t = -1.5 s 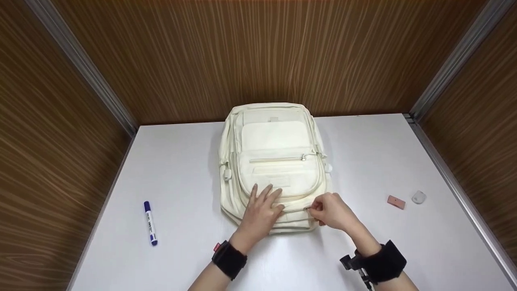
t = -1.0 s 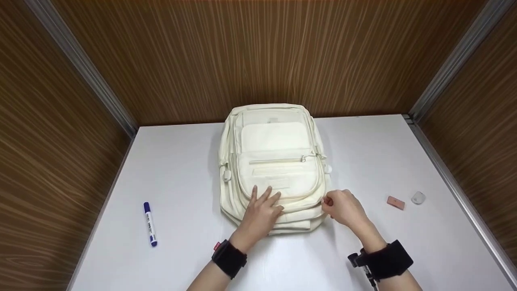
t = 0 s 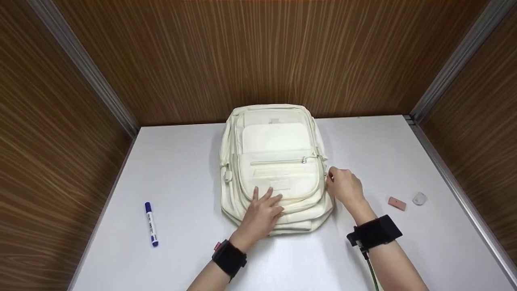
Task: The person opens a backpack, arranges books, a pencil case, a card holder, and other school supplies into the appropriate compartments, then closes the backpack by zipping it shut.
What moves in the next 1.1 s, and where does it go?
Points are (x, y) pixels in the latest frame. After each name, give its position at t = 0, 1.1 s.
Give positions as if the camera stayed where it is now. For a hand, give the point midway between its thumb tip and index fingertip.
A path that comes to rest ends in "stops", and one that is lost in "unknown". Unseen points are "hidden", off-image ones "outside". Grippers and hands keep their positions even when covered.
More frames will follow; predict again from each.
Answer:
right hand: (333, 176) (327, 152)

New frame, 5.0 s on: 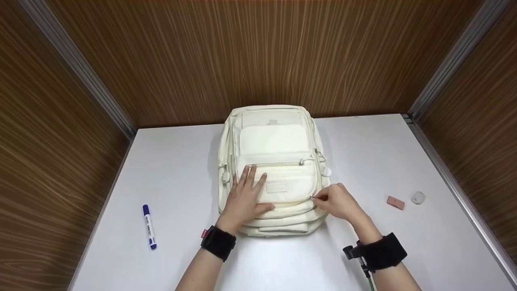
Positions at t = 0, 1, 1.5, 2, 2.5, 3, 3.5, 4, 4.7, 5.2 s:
left hand: (274, 187) (275, 189) (279, 194) (277, 202) (274, 201) (267, 203) (251, 200) (246, 194) (236, 176) (237, 164)
right hand: (318, 200) (285, 208) (277, 208) (281, 199) (290, 199) (291, 200) (292, 200) (293, 197) (293, 189) (293, 190)

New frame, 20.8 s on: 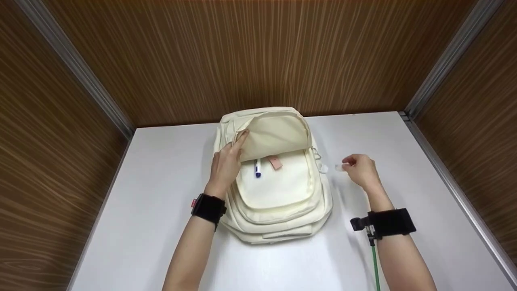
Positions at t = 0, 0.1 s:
small translucent white case: (340, 167) (329, 163)
right hand: (348, 162) (338, 158)

